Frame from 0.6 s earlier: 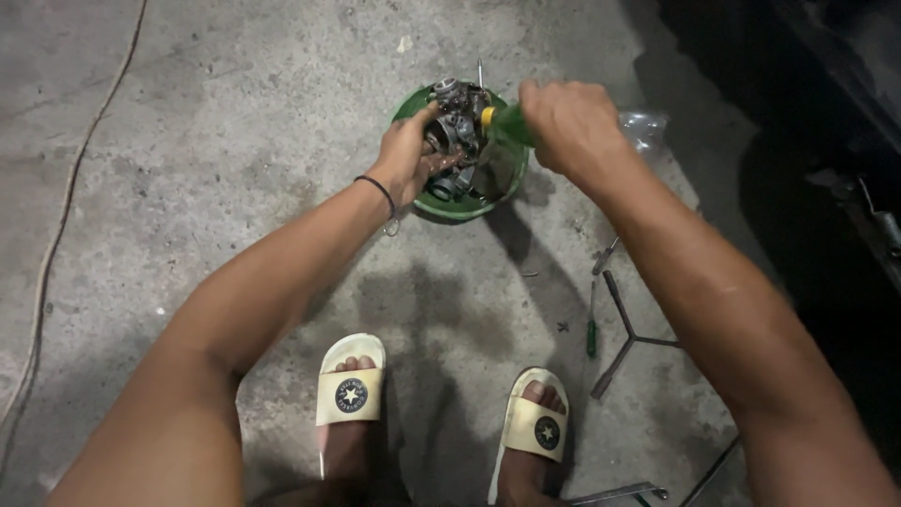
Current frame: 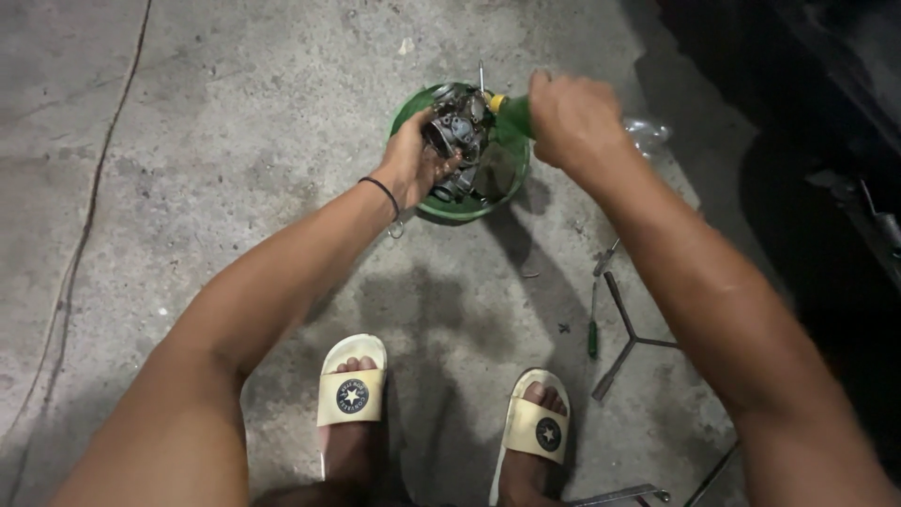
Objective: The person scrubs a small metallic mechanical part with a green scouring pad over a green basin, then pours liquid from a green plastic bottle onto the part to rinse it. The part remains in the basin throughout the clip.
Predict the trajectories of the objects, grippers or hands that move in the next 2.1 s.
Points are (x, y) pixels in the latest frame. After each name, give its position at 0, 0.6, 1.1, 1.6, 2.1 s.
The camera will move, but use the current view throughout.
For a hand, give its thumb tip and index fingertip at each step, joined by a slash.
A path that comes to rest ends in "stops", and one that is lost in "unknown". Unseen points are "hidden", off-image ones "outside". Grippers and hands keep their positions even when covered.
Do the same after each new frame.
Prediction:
green plastic bottle with yellow cap: (581, 124) (583, 124) (586, 122) (538, 148) (529, 138)
left hand: (431, 112)/(444, 113) (431, 120)/(438, 114) (433, 123)/(446, 126) (427, 85)/(467, 107) (444, 106)/(471, 114)
right hand: (563, 125)/(549, 111) (554, 110)/(549, 107) (545, 145)/(560, 106) (503, 150)/(511, 95) (497, 134)/(504, 95)

